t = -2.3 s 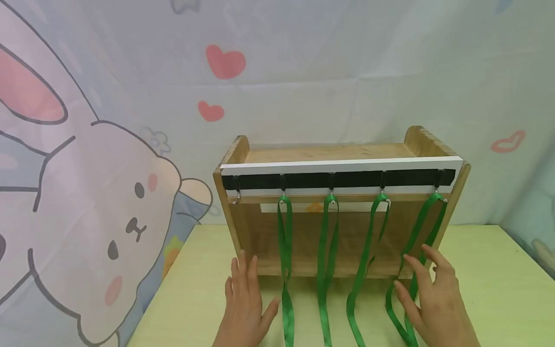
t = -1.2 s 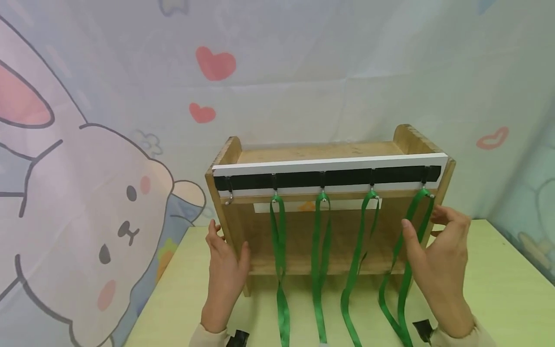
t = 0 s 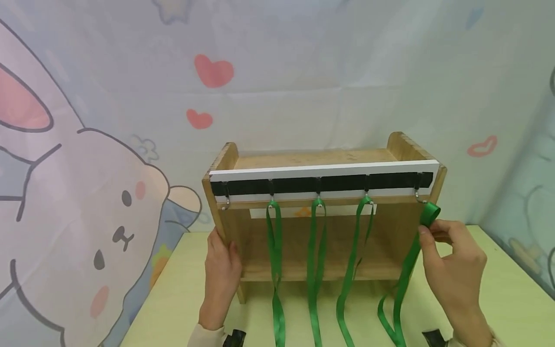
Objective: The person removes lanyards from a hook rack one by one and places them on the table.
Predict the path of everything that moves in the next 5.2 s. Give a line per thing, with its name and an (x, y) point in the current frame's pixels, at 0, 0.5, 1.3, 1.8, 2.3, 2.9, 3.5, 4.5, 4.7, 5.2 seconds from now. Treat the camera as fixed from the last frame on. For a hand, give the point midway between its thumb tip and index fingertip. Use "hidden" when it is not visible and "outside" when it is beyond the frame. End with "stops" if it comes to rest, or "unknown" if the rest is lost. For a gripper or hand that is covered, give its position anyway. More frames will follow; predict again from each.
green lanyard: (402, 281) (398, 290) (390, 307) (393, 320) (394, 328) (390, 325) (387, 328) (382, 333) stops
right hand: (414, 224) (418, 246) (399, 279) (403, 293) (400, 307) (389, 304) (375, 309) (370, 311) (370, 309) (369, 296)

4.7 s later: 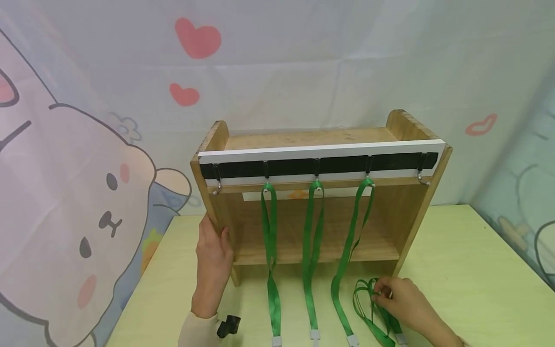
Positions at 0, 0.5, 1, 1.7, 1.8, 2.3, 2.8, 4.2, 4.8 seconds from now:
green lanyard: (344, 260) (344, 260) (344, 260) (344, 260) (344, 260) (344, 260) (346, 259) (350, 270) (345, 283)
right hand: (364, 290) (364, 278) (363, 263) (361, 233) (363, 227) (362, 209) (355, 205) (366, 225) (356, 247)

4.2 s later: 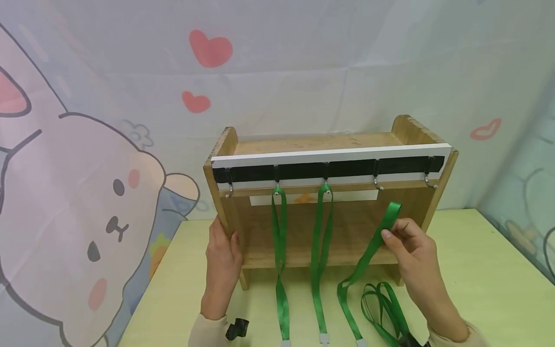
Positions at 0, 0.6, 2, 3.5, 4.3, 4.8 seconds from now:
green lanyard: (358, 273) (354, 286) (347, 312) (345, 314) stops
right hand: (374, 228) (365, 250) (345, 284) (336, 300) (338, 296) (340, 268)

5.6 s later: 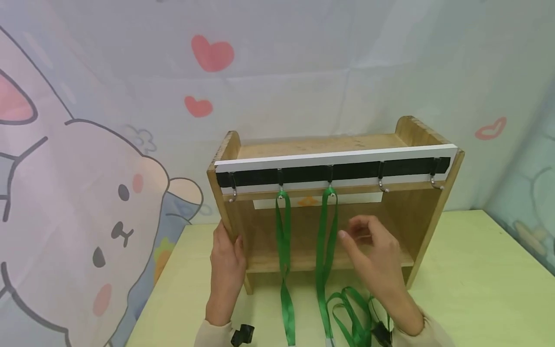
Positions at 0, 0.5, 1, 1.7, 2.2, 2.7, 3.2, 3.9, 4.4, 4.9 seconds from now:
green lanyard: (323, 267) (323, 267) (321, 266) (326, 276) (323, 280) (322, 287) (322, 291) (317, 293) (315, 300) (314, 304)
right hand: (339, 226) (325, 219) (320, 219) (325, 229) (320, 242) (319, 258) (318, 267) (313, 275) (311, 280) (309, 288)

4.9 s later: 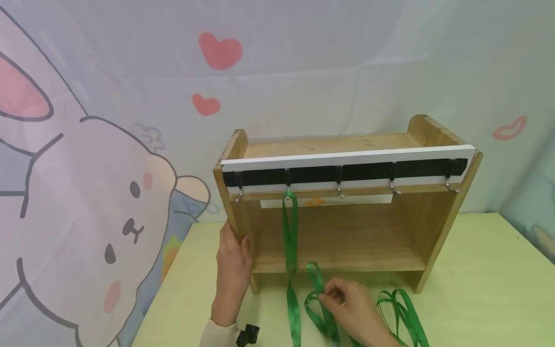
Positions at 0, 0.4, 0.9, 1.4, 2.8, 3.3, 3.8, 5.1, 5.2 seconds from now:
green lanyard: (320, 307) (313, 311) (314, 314) (312, 314) (301, 334) stops
right hand: (315, 290) (313, 293) (315, 297) (315, 301) (317, 276) (311, 255) (300, 233) (288, 220) (289, 220)

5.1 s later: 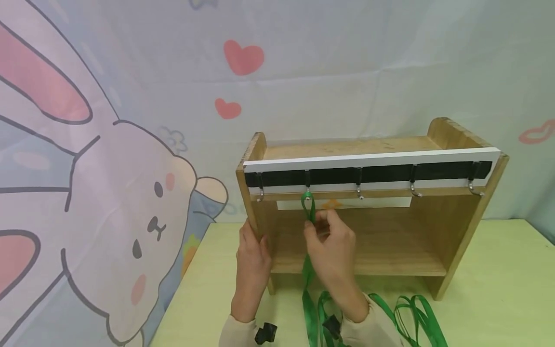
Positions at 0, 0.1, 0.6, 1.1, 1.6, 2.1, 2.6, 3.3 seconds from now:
green lanyard: (308, 270) (308, 271) (308, 276) (305, 291) (305, 301) (305, 312) (302, 314) (302, 320)
right hand: (306, 220) (307, 220) (307, 228) (307, 249) (309, 264) (301, 280) (297, 287) (297, 299)

